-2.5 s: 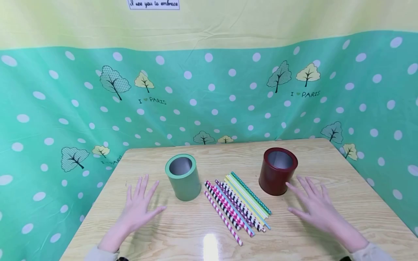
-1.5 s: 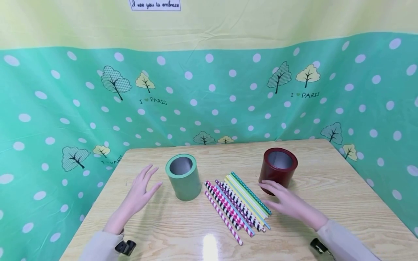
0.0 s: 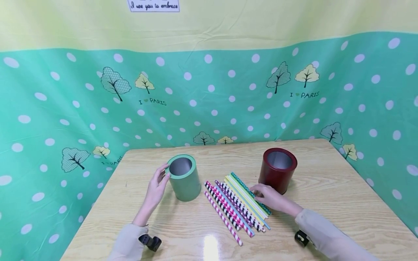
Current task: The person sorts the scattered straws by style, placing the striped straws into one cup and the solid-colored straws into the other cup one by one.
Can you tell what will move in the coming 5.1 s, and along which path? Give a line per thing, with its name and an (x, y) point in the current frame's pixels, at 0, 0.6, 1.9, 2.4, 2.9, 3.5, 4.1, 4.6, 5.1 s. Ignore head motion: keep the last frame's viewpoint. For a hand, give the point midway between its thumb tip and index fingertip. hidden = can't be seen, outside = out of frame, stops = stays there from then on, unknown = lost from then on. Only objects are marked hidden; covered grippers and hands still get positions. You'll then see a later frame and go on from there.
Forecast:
teal polka-dot straw: (250, 192) (251, 192) (237, 177) (228, 171) (220, 164) (214, 151) (203, 144) (195, 144) (188, 166)
right hand: (250, 196) (249, 197) (237, 181) (228, 175) (219, 171) (210, 158) (196, 153) (189, 153) (194, 152)

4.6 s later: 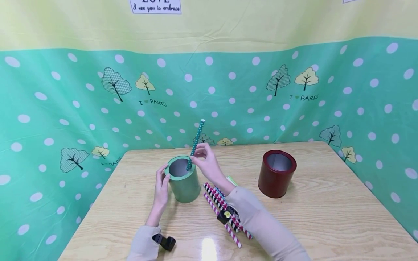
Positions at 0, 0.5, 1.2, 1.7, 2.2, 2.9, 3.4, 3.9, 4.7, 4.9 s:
teal polka-dot straw: (195, 145) (189, 167) stops
right hand: (190, 154) (194, 153) (208, 171) (218, 181) (227, 190) (232, 195) stops

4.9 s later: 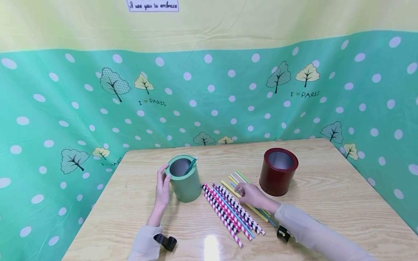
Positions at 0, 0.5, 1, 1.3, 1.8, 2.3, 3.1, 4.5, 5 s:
solid yellow straw: (244, 201) (243, 197) (239, 191) (236, 188) (230, 183) (224, 174) (215, 156) (197, 162) (189, 169)
right hand: (234, 197) (235, 192) (232, 184) (230, 182) (226, 177) (222, 170) (215, 153) (202, 151) (209, 160)

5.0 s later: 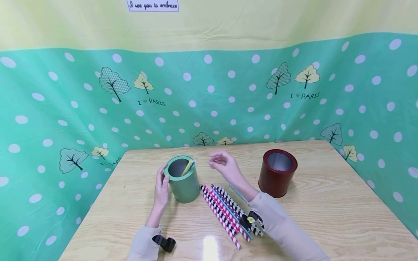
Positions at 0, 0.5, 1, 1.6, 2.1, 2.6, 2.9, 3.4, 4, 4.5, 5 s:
right hand: (208, 161) (216, 172) (220, 180) (225, 192) (227, 199) (229, 201) (229, 202) (230, 204) (229, 205) (229, 202) (228, 193)

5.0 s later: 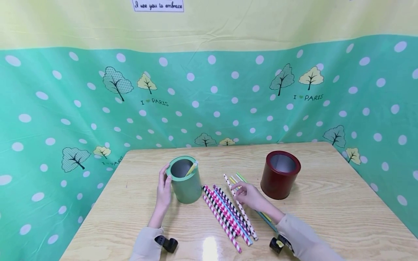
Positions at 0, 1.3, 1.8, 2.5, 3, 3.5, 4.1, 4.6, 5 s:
white straw with red hearts: (240, 207) (226, 185) (223, 176) (217, 166) (213, 156) (208, 148) (205, 145) (201, 152) (189, 166)
right hand: (231, 194) (223, 177) (222, 171) (219, 159) (216, 152) (211, 143) (206, 141) (204, 144) (211, 150)

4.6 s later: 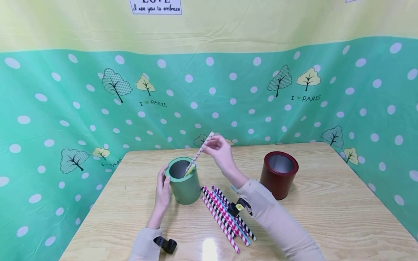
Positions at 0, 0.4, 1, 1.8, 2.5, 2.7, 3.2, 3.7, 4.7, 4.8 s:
white straw with red hearts: (199, 152) (188, 167) stops
right hand: (203, 144) (209, 150) (214, 168) (219, 188) (224, 199) (224, 201) (225, 202) (224, 204) stops

